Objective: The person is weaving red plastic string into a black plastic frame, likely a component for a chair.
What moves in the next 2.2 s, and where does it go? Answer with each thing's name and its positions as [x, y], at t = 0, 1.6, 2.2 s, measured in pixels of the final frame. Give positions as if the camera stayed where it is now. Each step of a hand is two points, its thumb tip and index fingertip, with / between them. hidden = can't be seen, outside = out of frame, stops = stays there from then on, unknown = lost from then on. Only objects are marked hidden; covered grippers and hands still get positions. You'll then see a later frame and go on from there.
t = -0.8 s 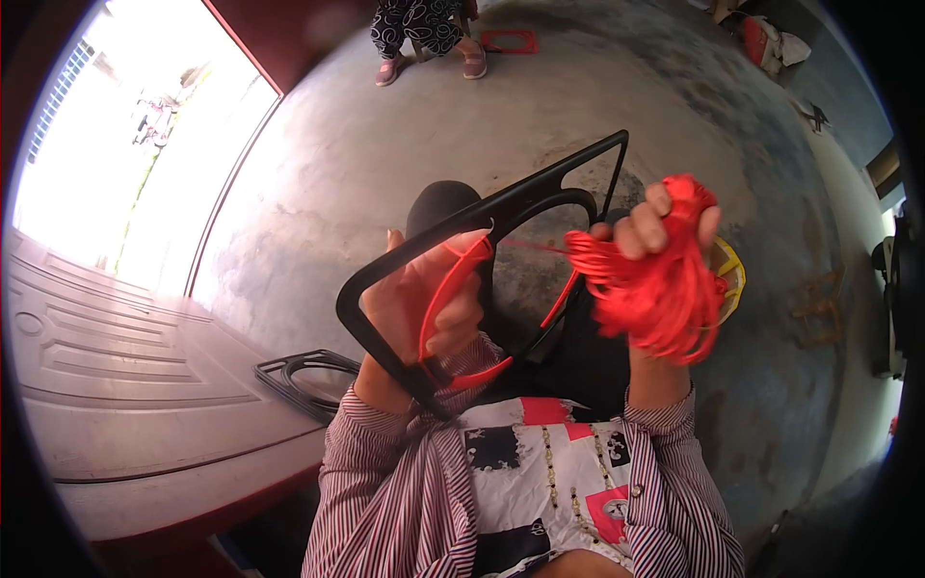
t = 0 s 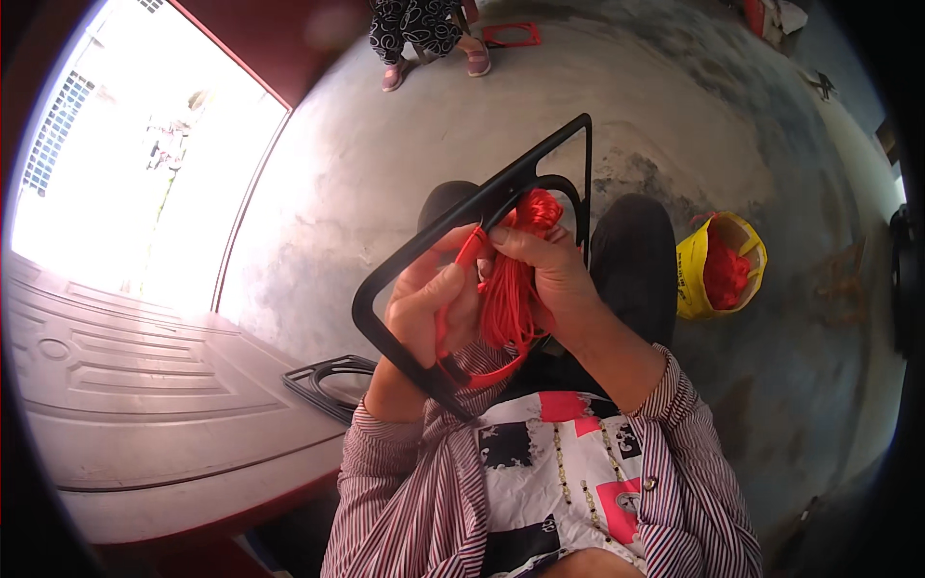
black plastic frame: [483, 238] [530, 273] [466, 245]
bundle of red plastic string: [516, 272] [500, 262] [593, 341]
left hand: [451, 263]/[472, 228] [436, 254]/[482, 237] [423, 246]/[451, 221]
right hand: [498, 231]/[491, 226] [551, 210]/[525, 214] [653, 302]/[582, 307]

